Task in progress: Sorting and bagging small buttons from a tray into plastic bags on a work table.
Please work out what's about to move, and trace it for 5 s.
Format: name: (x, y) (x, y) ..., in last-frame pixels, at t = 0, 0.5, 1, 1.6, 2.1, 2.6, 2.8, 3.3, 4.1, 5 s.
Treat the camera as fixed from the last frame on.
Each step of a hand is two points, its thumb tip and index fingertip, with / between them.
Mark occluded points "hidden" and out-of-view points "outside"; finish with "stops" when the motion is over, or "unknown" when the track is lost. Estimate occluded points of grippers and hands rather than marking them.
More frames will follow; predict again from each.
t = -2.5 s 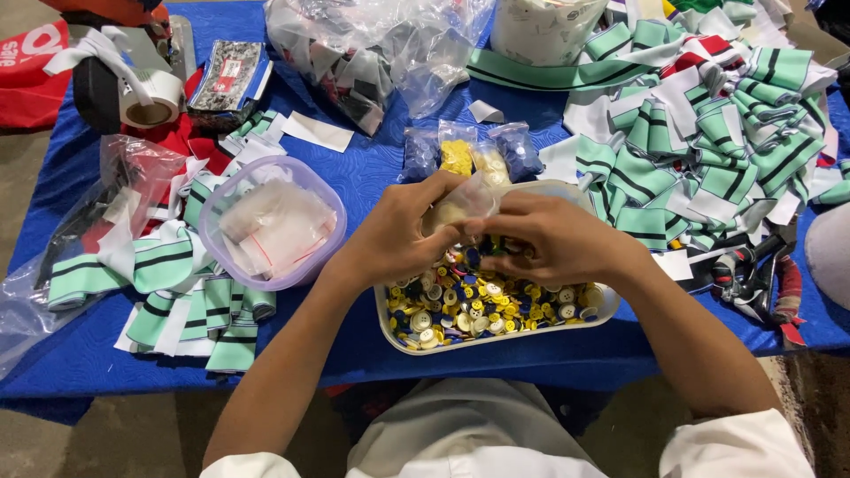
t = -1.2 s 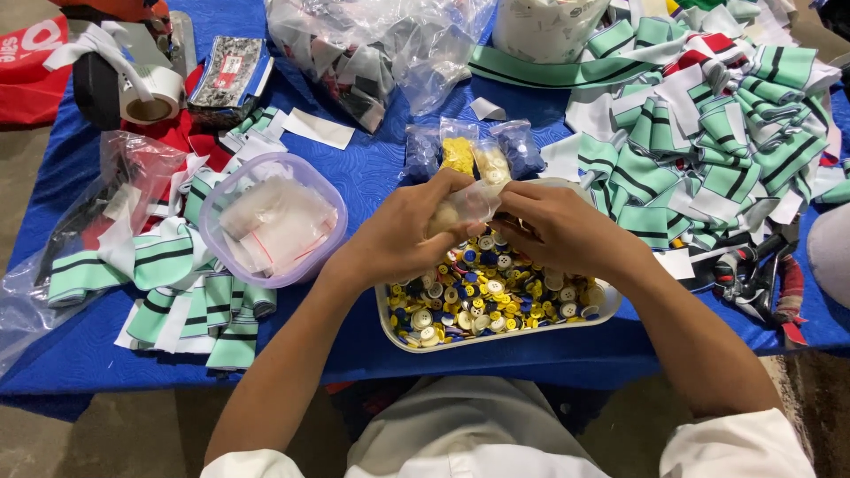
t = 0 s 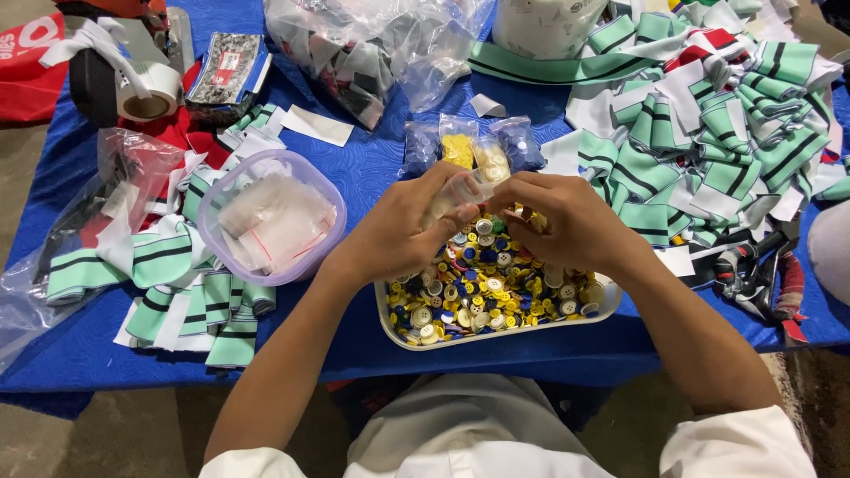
small clear zip bag of cream buttons: (456, 198) (465, 220) (463, 219) (459, 206) stops
left hand: (474, 215)/(476, 195) (485, 247)/(482, 211) (489, 247)/(487, 205) (482, 222)/(484, 188) (480, 221)/(481, 192) stops
right hand: (509, 220)/(489, 207) (506, 222)/(491, 211) (515, 199)/(499, 191) (495, 255)/(473, 234) (504, 231)/(482, 210) (511, 215)/(479, 195) (507, 215)/(479, 197) (502, 220)/(475, 194) (502, 230)/(484, 209) (501, 224)/(481, 218)

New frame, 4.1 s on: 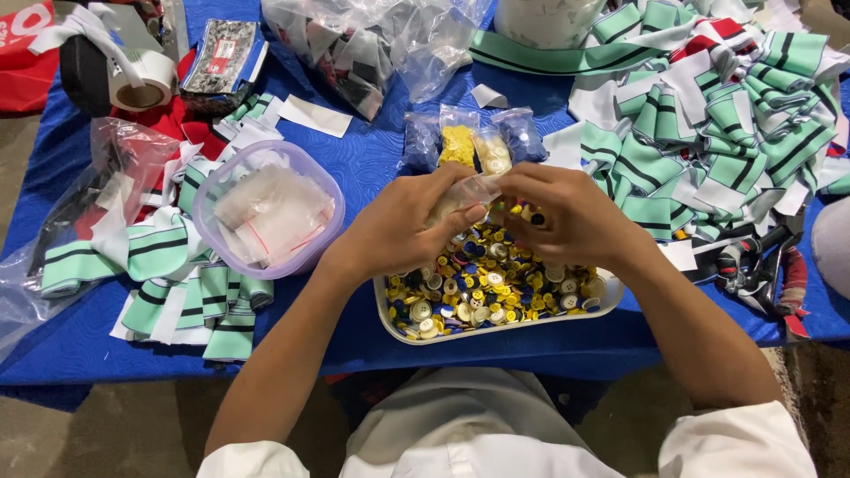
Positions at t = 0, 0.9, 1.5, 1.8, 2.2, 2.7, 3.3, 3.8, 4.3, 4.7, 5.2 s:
left hand: (483, 214)/(483, 190) (481, 210)/(481, 187) (478, 206)/(480, 182) (474, 197)/(475, 176) (473, 198)/(473, 180) (478, 202)/(475, 180) (479, 209)/(476, 187) (470, 197)/(469, 181) (479, 215)/(471, 185) (479, 214)/(473, 177) (478, 203)/(471, 173)
right hand: (503, 223)/(485, 201) (502, 217)/(481, 211) (500, 225)/(482, 224) (473, 238)/(458, 225) (475, 239)/(464, 230) (505, 175)/(491, 171) (510, 170)/(493, 160) (476, 239)/(460, 226) (483, 245)/(465, 227) (487, 219)/(471, 209) (492, 202)/(476, 197)

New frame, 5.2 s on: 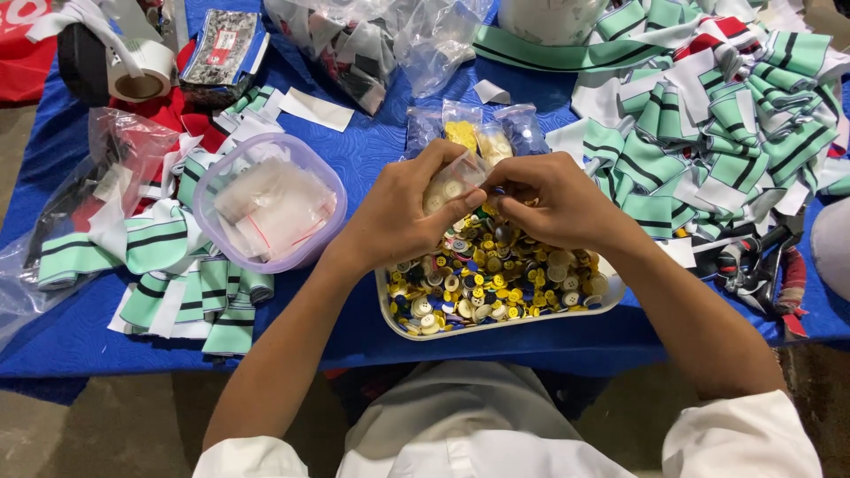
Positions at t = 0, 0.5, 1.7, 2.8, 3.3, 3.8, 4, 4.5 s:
left hand: (482, 199)/(475, 168) (481, 196)/(474, 170) (487, 207)/(477, 181) (479, 222)/(485, 146) (477, 218)/(474, 189) (482, 217)/(475, 187) (483, 222)/(485, 179) (480, 219)/(484, 183)
right hand: (495, 197)/(479, 193) (503, 200)/(477, 190) (503, 172)/(494, 154) (500, 175)/(495, 172) (488, 192)/(484, 181) (490, 191)/(476, 186) stops

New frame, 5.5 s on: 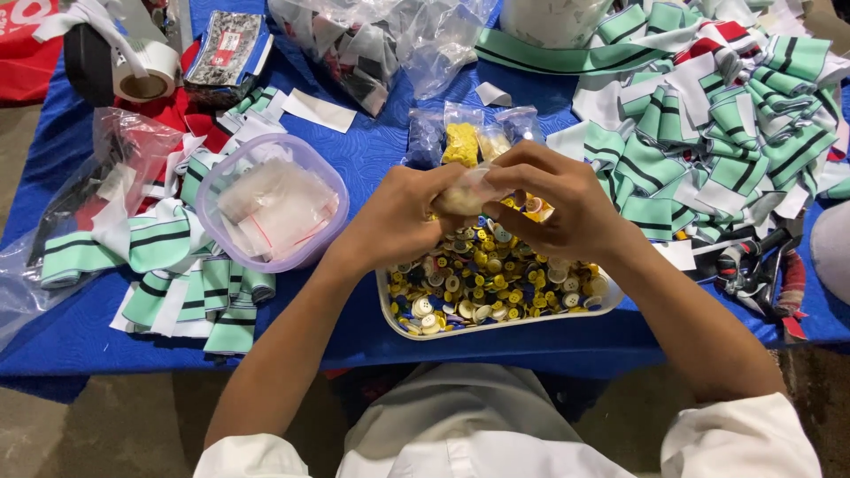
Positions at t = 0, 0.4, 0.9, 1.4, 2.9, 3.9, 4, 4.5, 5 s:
small clear zip bag of cream buttons: (467, 193) (468, 190) (468, 187) (461, 194) (463, 191) (460, 195) (460, 195) (454, 185) (448, 182)
left hand: (476, 219)/(476, 193) (472, 214)/(474, 195) (469, 208)/(473, 199) (474, 212)/(476, 198) (481, 215)/(483, 197) (490, 225)/(477, 177) (491, 226)/(476, 177) (487, 207)/(474, 176) (484, 198)/(469, 176)
right hand: (491, 202)/(476, 182) (491, 198)/(478, 182) (489, 198)/(476, 180) (489, 201)/(475, 182) (494, 195)/(482, 189) (493, 200)/(481, 195) (495, 199)/(484, 196) (509, 177)/(501, 161) (491, 206)/(474, 204)

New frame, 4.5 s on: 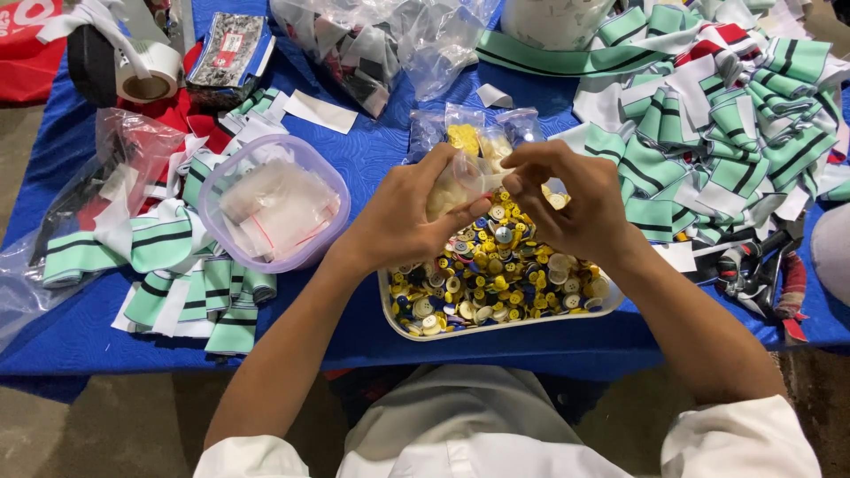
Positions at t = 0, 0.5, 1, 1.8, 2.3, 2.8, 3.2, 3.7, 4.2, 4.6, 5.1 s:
small clear zip bag of cream buttons: (456, 186) (449, 183) (449, 182) (452, 186) (457, 186) (465, 204) (464, 198) (471, 197) stops
left hand: (489, 209)/(476, 177) (486, 199)/(470, 177) (486, 199)/(470, 179) (487, 199)/(472, 180) (489, 205)/(474, 183) (488, 234)/(482, 194) (483, 229)/(485, 181) (484, 222)/(493, 178) (487, 221)/(481, 195) (481, 209)/(469, 201) (485, 213)/(472, 204)
right hand: (510, 178)/(503, 163) (493, 207)/(475, 206) (494, 216)/(472, 216) (495, 225)/(491, 210) (519, 180)/(498, 178) (498, 196)/(488, 191) (493, 204)/(487, 197) (497, 201)/(490, 193) (500, 193)/(487, 184) stops

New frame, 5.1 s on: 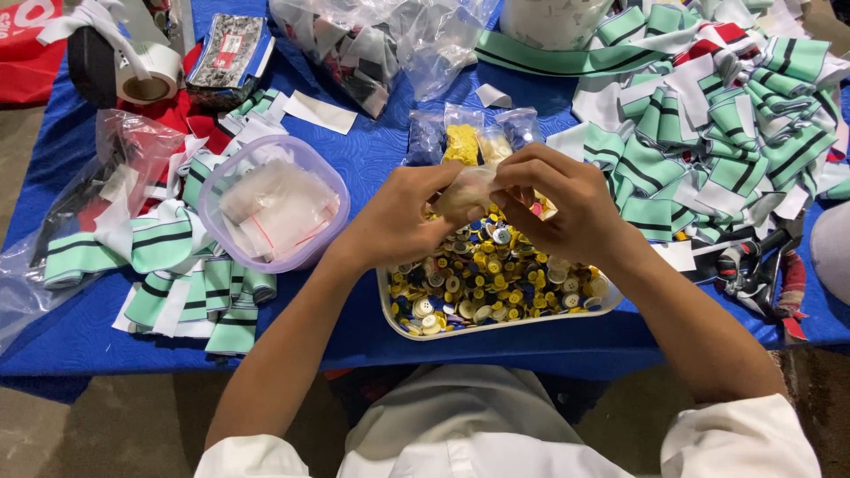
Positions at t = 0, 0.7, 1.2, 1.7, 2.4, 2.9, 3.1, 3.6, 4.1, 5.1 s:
small clear zip bag of cream buttons: (467, 193) (475, 202) (479, 199) (471, 209) (470, 210) (507, 157) (502, 158) (456, 155) (469, 169) (460, 177)
left hand: (484, 213)/(471, 204) (485, 209)/(480, 210) (500, 205)/(500, 149) (828, 476)/(792, 446) (770, 412)/(771, 398) (543, 154)/(543, 88) (527, 212)/(520, 119) (489, 173)/(480, 147) (498, 193)/(488, 160) (485, 186)/(475, 185)
right hand: (498, 195)/(486, 184) (498, 196)/(491, 188) (493, 199)/(488, 187) (486, 207)/(487, 198) (488, 207)/(489, 200) (539, 171)/(542, 159) (526, 172)/(540, 160) (484, 226)/(481, 228) (473, 238)/(458, 239) (481, 219)/(465, 215)

